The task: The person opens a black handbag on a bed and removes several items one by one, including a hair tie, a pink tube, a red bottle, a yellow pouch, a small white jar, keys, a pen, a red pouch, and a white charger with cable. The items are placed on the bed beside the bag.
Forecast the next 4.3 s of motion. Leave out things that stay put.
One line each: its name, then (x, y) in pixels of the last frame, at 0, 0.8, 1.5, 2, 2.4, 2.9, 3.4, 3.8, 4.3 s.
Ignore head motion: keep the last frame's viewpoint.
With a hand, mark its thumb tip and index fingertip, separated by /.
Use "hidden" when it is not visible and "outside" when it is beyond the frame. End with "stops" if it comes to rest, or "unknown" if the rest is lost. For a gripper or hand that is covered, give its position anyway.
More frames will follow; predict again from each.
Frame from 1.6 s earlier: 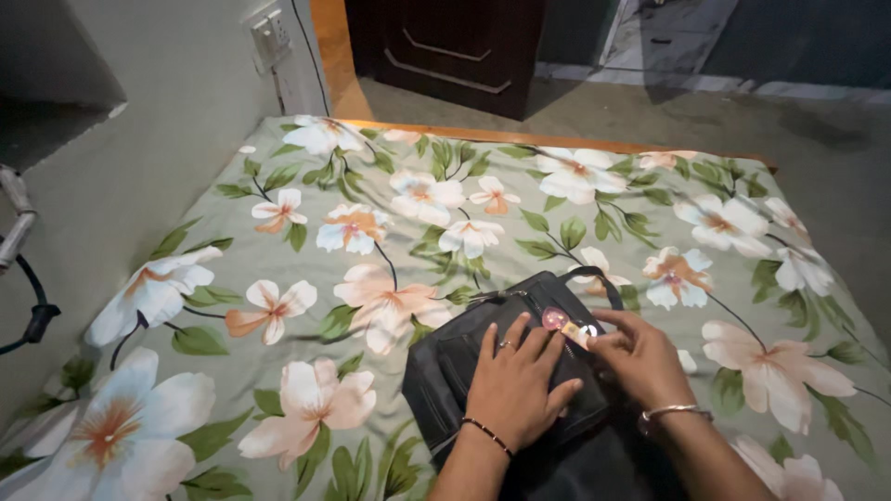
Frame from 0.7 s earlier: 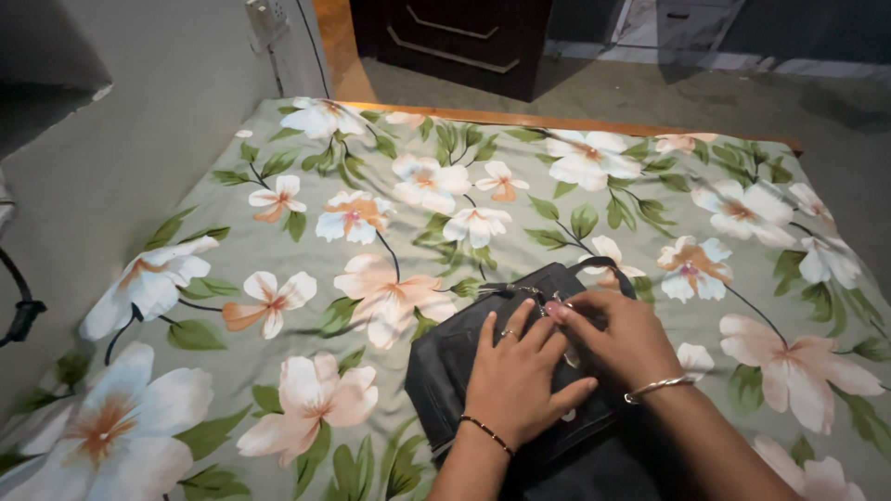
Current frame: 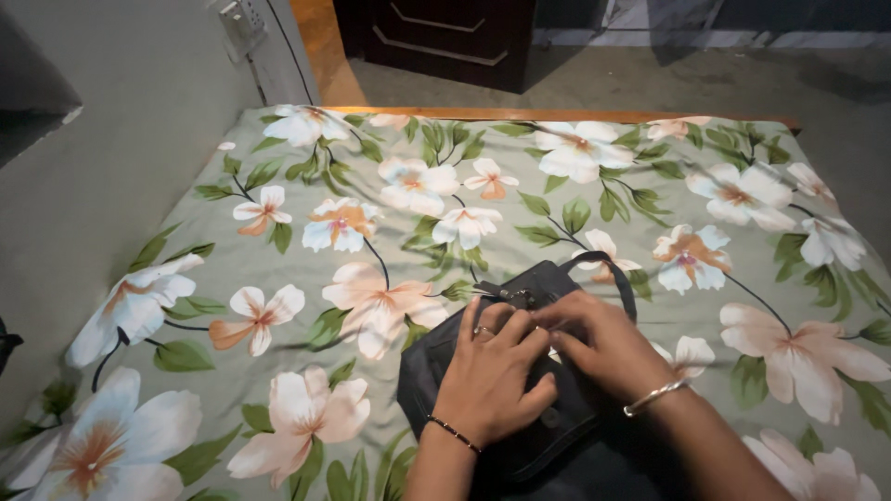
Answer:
black backpack-style handbag: (529, 387) (530, 386) (532, 387) (534, 387) (544, 395) (571, 428) (555, 430) (610, 468) outside
left hand: (553, 378)/(545, 340) (541, 365)/(516, 307) (562, 374)/(513, 314) (542, 361)/(525, 324) (555, 388)/(533, 340) outside/(580, 461) outside/(671, 500) (570, 485)/(606, 438) (617, 382)/(599, 308)
right hand: (557, 341)/(541, 321) (569, 310)/(560, 300) (524, 294)/(523, 285) (569, 339)/(568, 328) (649, 398)/(645, 380) (711, 439)/(705, 418) (654, 429)/(648, 413) (678, 454)/(665, 457) (810, 435)/(766, 424)

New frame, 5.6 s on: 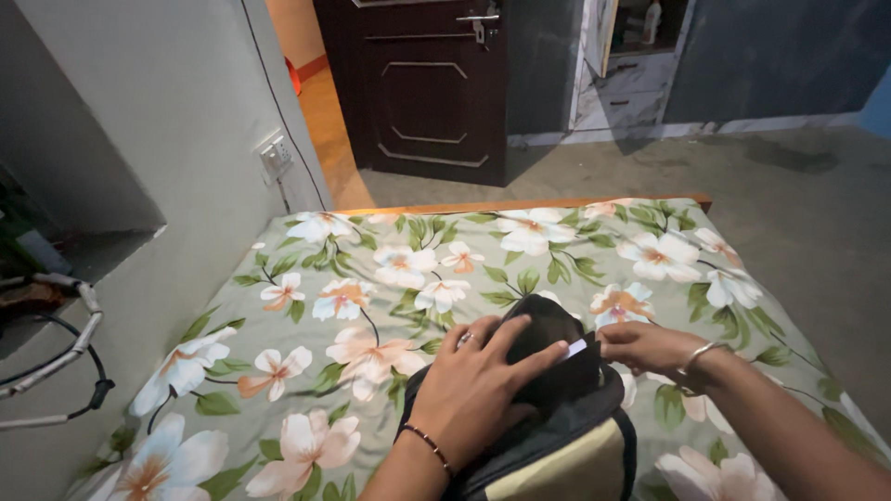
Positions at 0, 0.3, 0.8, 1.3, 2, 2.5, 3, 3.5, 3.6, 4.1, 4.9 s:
black backpack-style handbag: (526, 411) (513, 415) (508, 411) (525, 414) (551, 444) (539, 433) (537, 422) (542, 435) (543, 438) (560, 453) (567, 484)
left hand: (528, 416)/(562, 346) (516, 393)/(534, 349) (612, 398)/(604, 374) (616, 432)/(612, 414) (652, 415)/(629, 399) (629, 385)/(614, 386) (622, 361)/(611, 358) (616, 353)/(598, 361) (611, 349)/(590, 358) (615, 397)/(611, 350) (584, 419)/(561, 386)
right hand: (600, 354)/(596, 362) (614, 368)/(603, 372) (623, 370)/(621, 386) (627, 382)/(628, 403) (634, 396)/(640, 420) (636, 395)/(639, 414) (619, 389)/(609, 372) (623, 386)/(618, 383) (623, 391)/(619, 389) (632, 404)/(625, 395) (628, 458)/(620, 436)

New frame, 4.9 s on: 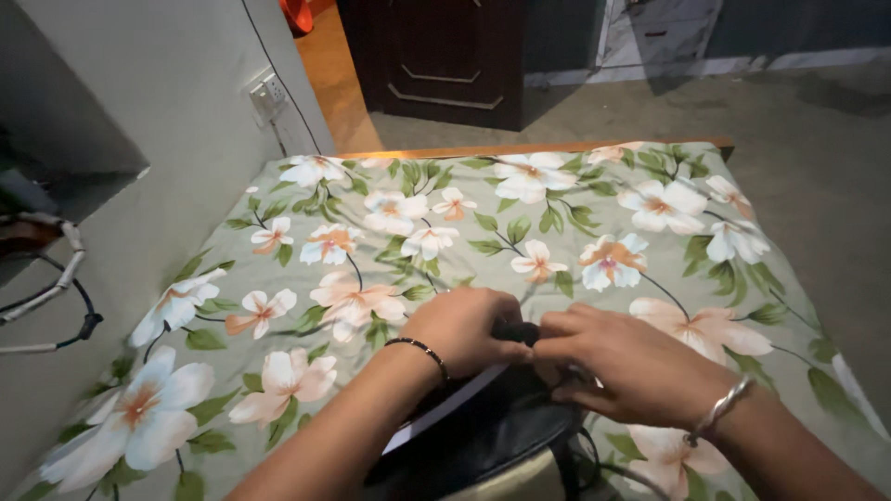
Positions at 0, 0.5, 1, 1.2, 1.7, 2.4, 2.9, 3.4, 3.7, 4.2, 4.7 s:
black backpack-style handbag: (487, 424) (468, 398) (463, 376) (463, 380) (477, 393) (459, 398) (451, 397) (439, 389) (455, 378) (454, 371) (441, 414)
left hand: (523, 362)/(508, 329) (503, 322)/(494, 301) (476, 273)/(512, 257) (489, 290)/(524, 280) (522, 273)/(521, 272) (518, 320)/(520, 294) (530, 320)/(512, 286) (540, 309)/(515, 280) (556, 302)/(538, 292) (556, 276)/(548, 278) (544, 331)/(534, 343)
right hand: (559, 403)/(554, 381) (560, 317)/(563, 305) (551, 302)/(544, 288) (549, 302)/(545, 286) (539, 318)/(540, 303) (560, 332)/(565, 338) (579, 296)/(581, 319) (569, 279)/(565, 299) (565, 266)/(573, 296) (563, 306)/(552, 287) (570, 349)/(567, 331)

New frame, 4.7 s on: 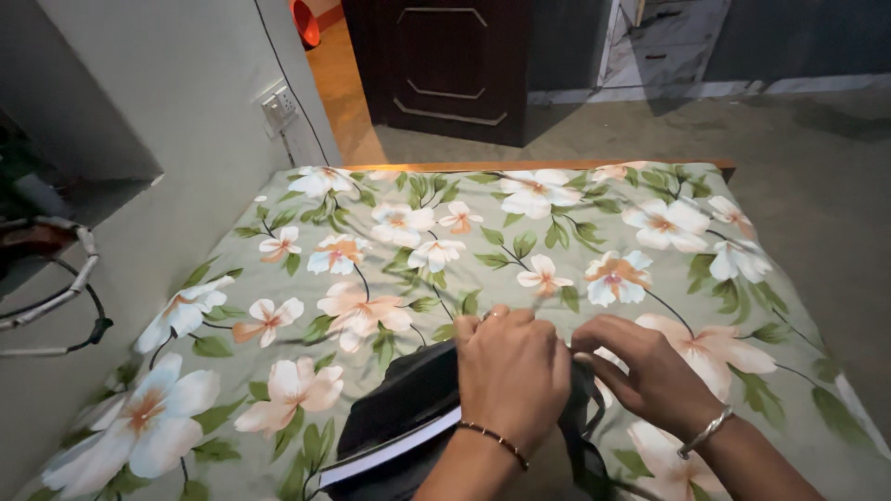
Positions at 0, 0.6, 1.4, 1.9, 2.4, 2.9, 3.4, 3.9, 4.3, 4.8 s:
black backpack-style handbag: (459, 424) (464, 386) (428, 349) (414, 325) (432, 317) (415, 313) (409, 320) (415, 315) (439, 324) (471, 343)
left hand: (561, 344)/(551, 356) (436, 329)/(416, 287) (377, 352)/(392, 316) (342, 297)/(338, 280) (344, 290)/(340, 287) (336, 307)/(348, 280) (339, 313)/(350, 292) (364, 325)/(374, 306) (369, 334)/(369, 320) (399, 372)/(376, 335)
right hand: (584, 364)/(580, 345) (527, 298)/(531, 286) (392, 365)/(407, 314) (426, 333)/(422, 287) (430, 300)/(436, 273) (400, 304)/(402, 285) (362, 335)/(371, 319) (359, 320)/(359, 305) (463, 246)/(471, 233) (530, 268)/(540, 262)

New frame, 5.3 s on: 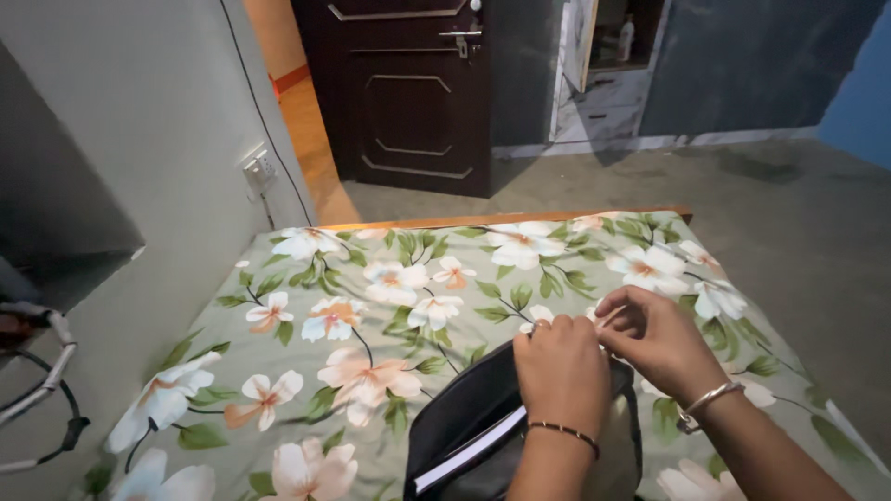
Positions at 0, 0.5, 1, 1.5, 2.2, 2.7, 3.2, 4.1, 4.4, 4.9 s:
black backpack-style handbag: (522, 424) (506, 432) (543, 483) (574, 495) (494, 446) (463, 448) (461, 459) (472, 452) stops
left hand: (588, 340)/(583, 338) (573, 322)/(562, 334) (611, 394)/(592, 410) (545, 457)/(530, 470) (392, 457)/(394, 423) (391, 449)/(390, 431) (380, 456)/(379, 449) (386, 458)/(382, 442) (394, 460)/(383, 453) (399, 483)/(382, 473)
right hand: (600, 333)/(604, 320) (599, 348)/(576, 333) (615, 420)/(606, 409) (636, 405)/(635, 394) (471, 437)/(461, 419) (401, 460)/(388, 438) (405, 469)/(388, 447) (406, 463)/(395, 437) (410, 470)/(404, 450) (438, 441)/(420, 434)

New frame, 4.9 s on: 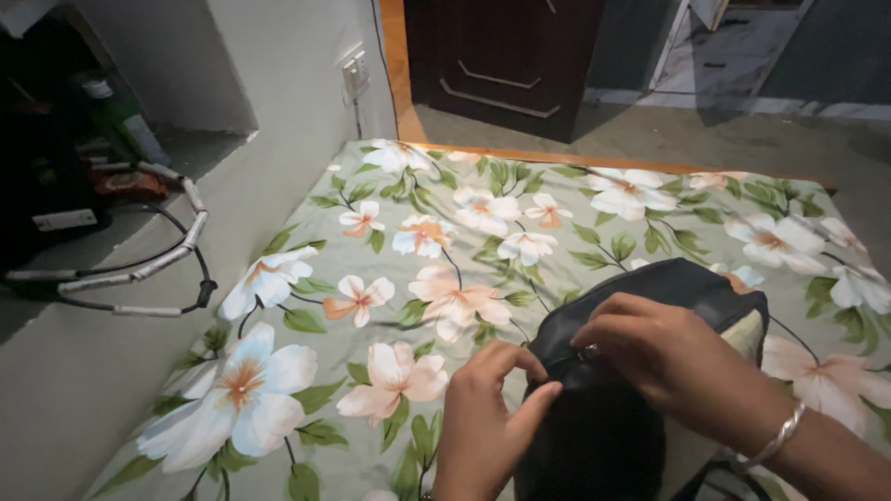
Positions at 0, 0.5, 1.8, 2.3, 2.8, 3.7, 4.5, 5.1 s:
black backpack-style handbag: (640, 379) (640, 377) (633, 385) (657, 391) (674, 398) (679, 401) (642, 373) (651, 386)
left hand: (552, 391)/(533, 378) (547, 395)/(538, 384) (561, 353)/(543, 378) (542, 381)/(543, 416) (584, 403)/(573, 392) (611, 406)/(596, 365) (560, 332)/(549, 317) (545, 391)/(542, 367)
right hand: (594, 360)/(571, 350) (596, 376)/(560, 356) (590, 373)/(570, 354) (610, 395)/(609, 372) (658, 381)/(650, 363) (642, 373)/(640, 358) (589, 317)/(581, 306) (600, 328)/(586, 318)

